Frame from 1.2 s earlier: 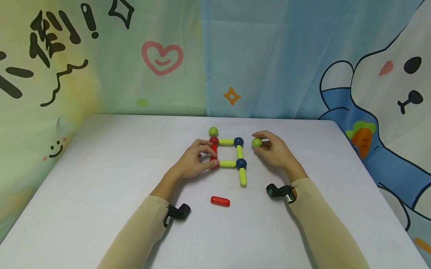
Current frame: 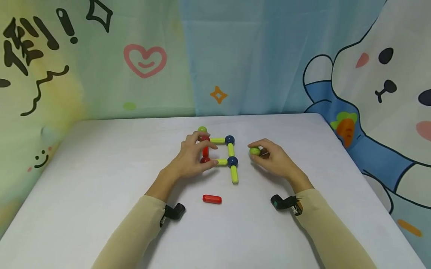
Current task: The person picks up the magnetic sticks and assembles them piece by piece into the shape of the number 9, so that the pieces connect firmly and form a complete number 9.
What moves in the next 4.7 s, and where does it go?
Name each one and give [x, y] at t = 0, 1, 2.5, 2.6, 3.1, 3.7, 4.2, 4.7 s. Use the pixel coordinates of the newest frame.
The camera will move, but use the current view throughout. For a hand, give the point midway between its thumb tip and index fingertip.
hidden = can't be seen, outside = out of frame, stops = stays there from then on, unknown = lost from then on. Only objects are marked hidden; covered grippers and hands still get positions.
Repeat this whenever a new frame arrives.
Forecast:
green magnetic ball: [255, 152] [253, 164] [244, 186] [243, 187] [238, 187] [237, 186] stops
left hand: [221, 155] [235, 167] [241, 171] [241, 171] [241, 171] [239, 168] [235, 165] [225, 161]
right hand: [255, 151] [256, 164] [249, 186] [249, 187] [245, 187] stops

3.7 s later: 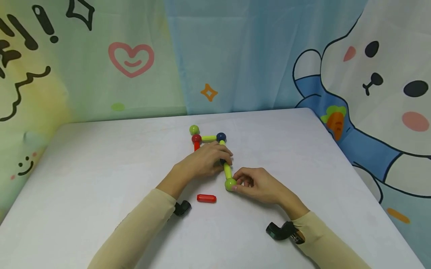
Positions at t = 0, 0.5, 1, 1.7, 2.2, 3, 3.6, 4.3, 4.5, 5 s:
green magnetic ball: [195, 130] [195, 130] [195, 130] [195, 130] [195, 130] [193, 131] [182, 131] [175, 151] [177, 156] [181, 170]
left hand: [233, 166] [228, 163] [218, 160] [206, 131] [202, 126] [198, 130] [191, 129] [184, 151] [186, 156] [189, 170]

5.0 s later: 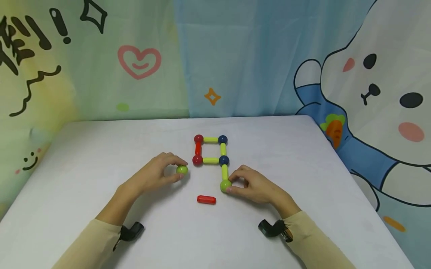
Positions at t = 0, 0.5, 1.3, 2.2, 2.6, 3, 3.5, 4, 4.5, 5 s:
green magnetic ball: [182, 170] [184, 179] [186, 180] hidden hidden hidden hidden hidden hidden hidden
red magnetic stick: [206, 200] [206, 200] [206, 200] [206, 200] [206, 199] [208, 196] [212, 189] [216, 187] stops
left hand: [190, 171] [192, 179] [195, 178] [211, 197] [212, 198] [214, 195] [218, 188] [221, 187] [221, 185] [219, 184]

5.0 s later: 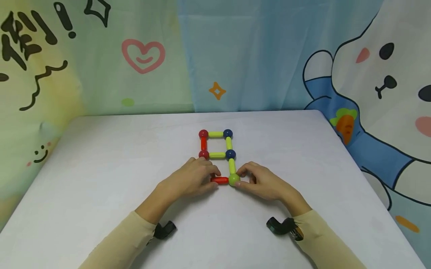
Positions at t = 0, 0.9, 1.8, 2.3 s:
left hand: [223, 180] [208, 180] [199, 183] [199, 182]
right hand: [241, 179] [226, 175] [223, 182] [223, 181]

